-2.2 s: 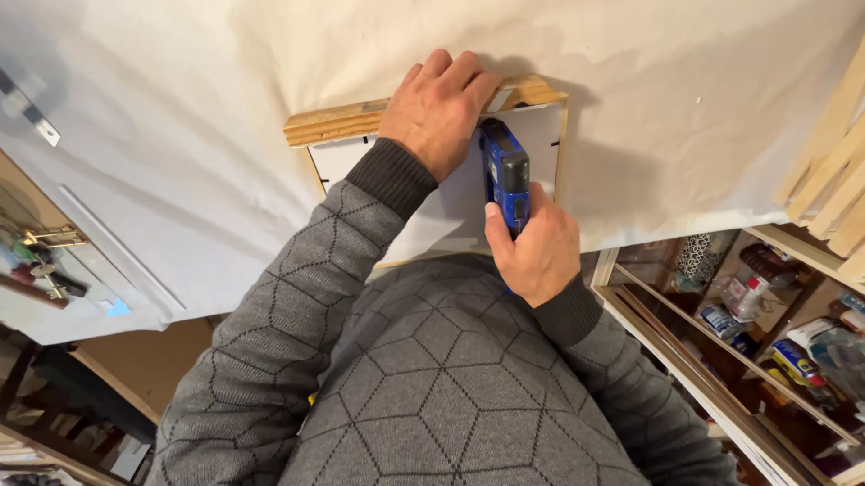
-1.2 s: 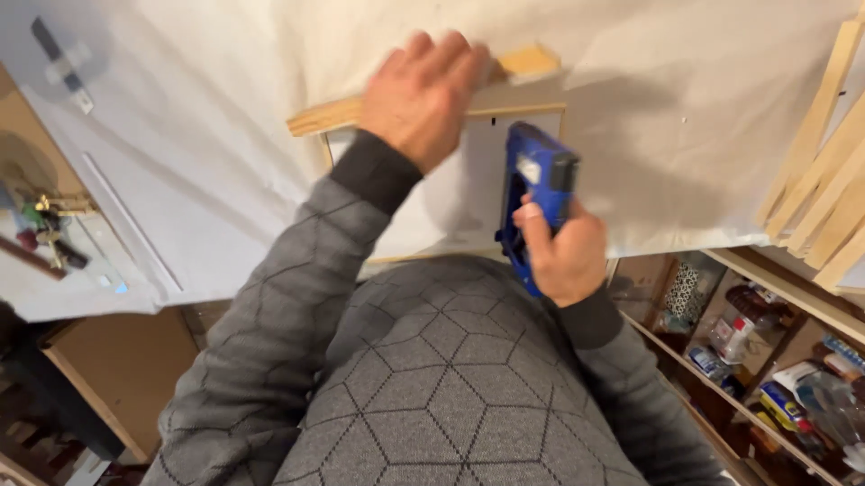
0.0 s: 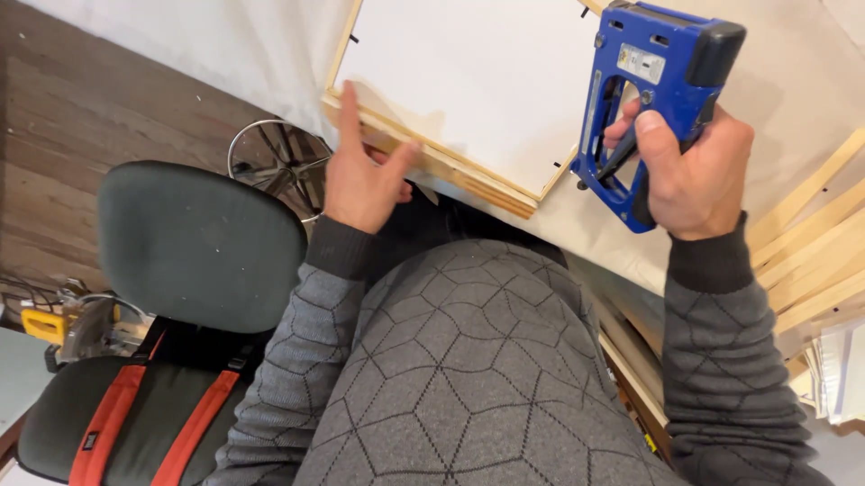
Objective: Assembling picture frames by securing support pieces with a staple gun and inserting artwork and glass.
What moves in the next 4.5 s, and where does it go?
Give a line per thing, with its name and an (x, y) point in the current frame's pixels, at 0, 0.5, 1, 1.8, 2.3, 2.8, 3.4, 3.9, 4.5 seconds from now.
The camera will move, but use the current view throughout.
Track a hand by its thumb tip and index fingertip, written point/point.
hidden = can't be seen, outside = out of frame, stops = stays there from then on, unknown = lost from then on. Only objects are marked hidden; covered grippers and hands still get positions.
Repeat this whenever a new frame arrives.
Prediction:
blue staple gun: (649, 108) (534, 67) (452, 101) (446, 111) (467, 83) (659, 33) (530, 104) (510, 127) (512, 134)
wooden support block: (430, 159) (442, 165) (447, 160) (450, 161) (453, 157) (461, 158) (425, 137) stops
left hand: (410, 143)/(335, 79) (406, 152)/(404, 119) (412, 143)/(414, 117) (417, 136)/(418, 121) (419, 132)/(419, 116) (452, 159)/(457, 139) (464, 161)/(467, 141) stops
right hand: (649, 116)/(632, 115) (545, 94)/(564, 45) (489, 100)/(496, 65) (493, 110)/(506, 83) (513, 91)/(516, 66) (691, 57)/(695, 18) (571, 134)/(563, 110) (546, 134)/(548, 109) (552, 143)/(555, 108)

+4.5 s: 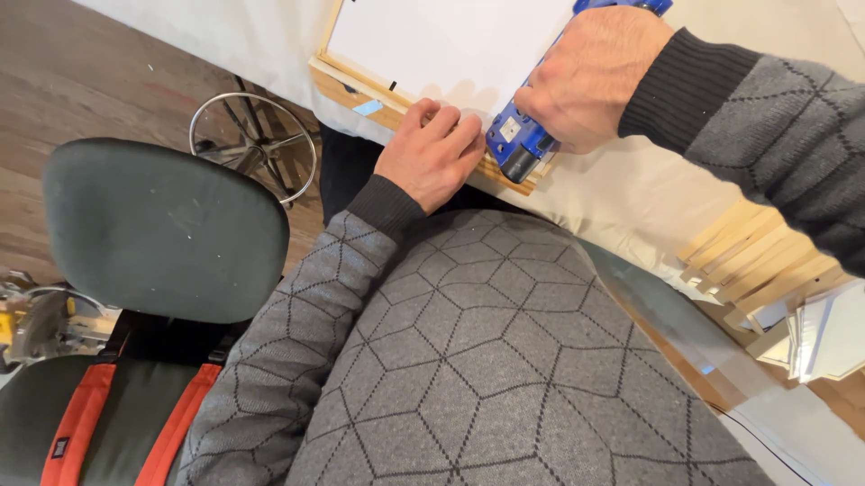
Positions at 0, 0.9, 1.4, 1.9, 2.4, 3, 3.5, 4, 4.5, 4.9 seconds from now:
blue staple gun: (530, 128) (743, 138) (834, 1) stops
wooden support block: (419, 126) outside outside stops
wooden frame with blue figure artwork: (453, 51) (453, 51) (453, 51) outside outside outside outside outside outside outside
left hand: (470, 158)/(475, 137) (289, 13)/outside outside outside outside outside outside outside outside outside
right hand: (561, 134)/(564, 97) (696, 129)/(705, 131) (621, 93)/(632, 84) (826, 47)/outside outside (588, 6)/outside outside (641, 16)/(614, 14) (657, 24)/(637, 6) (632, 27)/(613, 6)

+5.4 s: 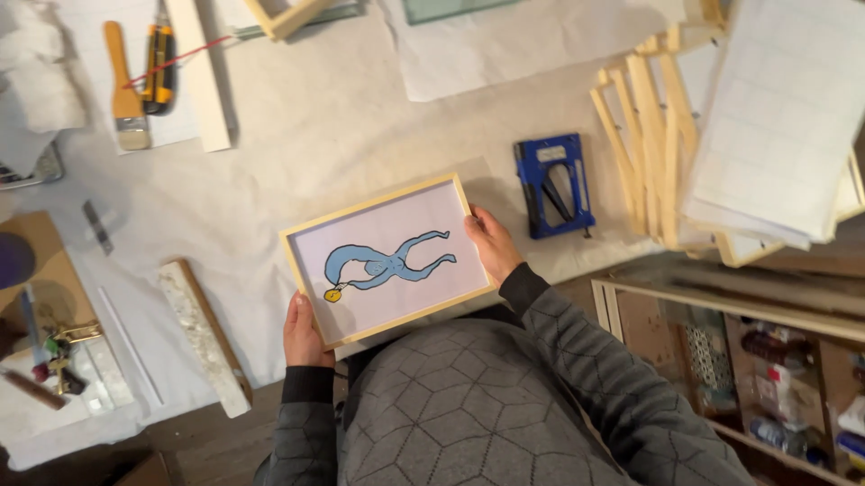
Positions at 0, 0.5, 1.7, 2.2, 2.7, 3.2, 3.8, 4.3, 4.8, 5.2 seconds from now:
wooden support block: (205, 337) (205, 337) (205, 337) (205, 337) (205, 337) (189, 269) (234, 296) (240, 286) (237, 289) (253, 302)
wooden frame with blue figure artwork: (389, 261) (340, 204) (359, 131) stops
wooden frame with white backing: hidden hidden hidden outside outside (438, 51) (379, 253) (359, 260) stops
left hand: (299, 298)/(310, 283) (249, 246)/(251, 228) (207, 185)/(193, 184) (279, 198)/(259, 197) (261, 235)/(232, 234) (233, 300)/(186, 302) (267, 313)/(240, 314) (277, 306)/(251, 300) (274, 303)/(249, 289) (262, 295)/(263, 285)
right hand: (466, 219)/(460, 207) (427, 160)/(421, 151) unknown

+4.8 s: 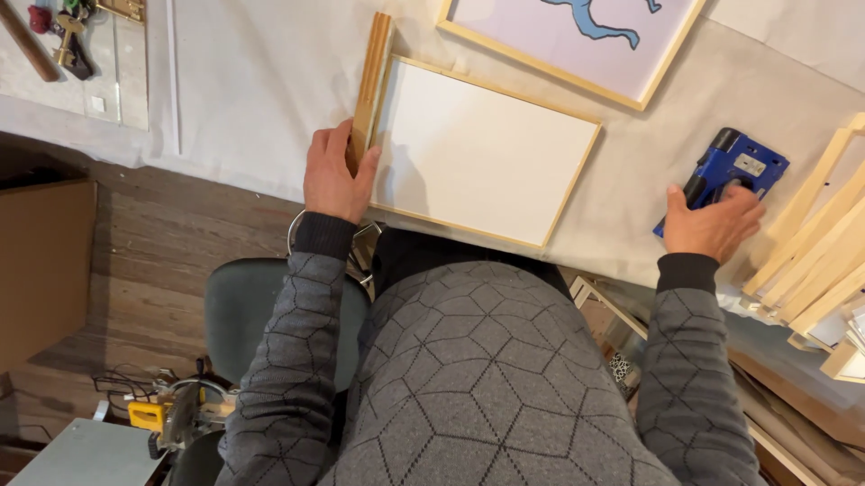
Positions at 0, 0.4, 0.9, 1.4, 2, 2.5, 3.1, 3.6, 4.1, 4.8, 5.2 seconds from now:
blue staple gun: (730, 178) (739, 193) (457, 141) (398, 128) (400, 126) (405, 124) (425, 124) (422, 194) (422, 190) stops
wooden support block: (366, 115) (376, 140) (358, 114) (353, 103) (356, 97) (357, 95) (365, 104) (370, 127) (370, 130) (373, 122) (338, 115)
left hand: (373, 151)/(351, 119) (365, 135)/(364, 123) (388, 139)/(354, 90) (386, 135)/(356, 94) (388, 132)/(363, 94) (389, 129)/(363, 94) (391, 155)/(365, 108) (393, 184)/(369, 139) (391, 185)/(370, 141) (393, 184)/(372, 141) (360, 173)/(342, 143)
right hand: (673, 194)/(725, 194) (718, 195)/(726, 206) (477, 167)/(489, 157) (423, 149)/(444, 141) (414, 150)/(448, 144) (418, 149)/(455, 144) (433, 150)/(468, 141) (430, 217)/(454, 202) (426, 215)/(455, 201) (430, 206)/(460, 203) (424, 208)/(437, 149)

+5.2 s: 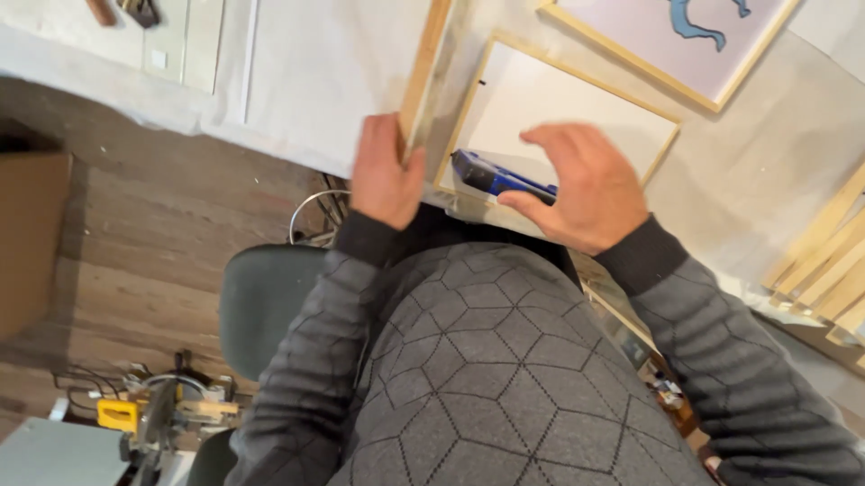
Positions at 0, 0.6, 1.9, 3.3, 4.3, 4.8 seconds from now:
blue staple gun: (503, 181) (503, 181) (596, 167) (571, 221) (572, 237) (574, 233)
wooden support block: (422, 88) (831, 192) (727, 205) (742, 219) (727, 213) (727, 208)
left hand: (420, 155)/(405, 121) (450, 173)/(452, 191) (579, 174)/(577, 154) (547, 234)/(544, 213) (553, 253)/(548, 232) (553, 249)/(551, 228)
right hand: (504, 199)/(530, 138) (674, 206)/(706, 198) (594, 179)/(623, 181) (589, 244)/(617, 238) (584, 237)/(606, 241) (587, 235)/(607, 238)

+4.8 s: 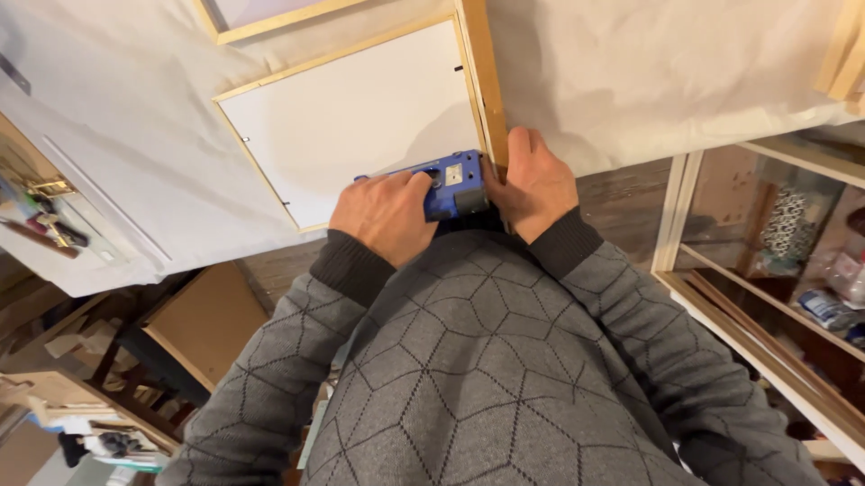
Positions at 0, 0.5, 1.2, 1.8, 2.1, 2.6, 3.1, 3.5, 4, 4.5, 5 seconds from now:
blue staple gun: (439, 188) (390, 201) (373, 176) (416, 149) (419, 143) (401, 133) (395, 126) (399, 127) (399, 121) (501, 96) (518, 81)
wooden support block: (492, 115) (379, 8) (171, 50) (171, 50) (171, 50) outside outside outside outside outside outside
left hand: (431, 214)/(417, 193) (392, 230)/(375, 203) (386, 203)/(369, 187) (332, 125)/(320, 69) (323, 124)/(297, 89) (336, 86)/(305, 14) (368, 81)/(359, 22) (366, 79)/(356, 22) (363, 72)/(355, 16) (408, 54)/outside (469, 8)/outside
right hand: (488, 160)/(518, 147) (528, 33)/outside (400, 94)/(429, 98) (403, 168)/(409, 153) (404, 165)/(414, 150) (389, 163)/(399, 145) (383, 157)/(400, 146) (388, 156)/(401, 147) (388, 153)/(406, 152) (486, 123)/(497, 110) (507, 112)/(516, 100)

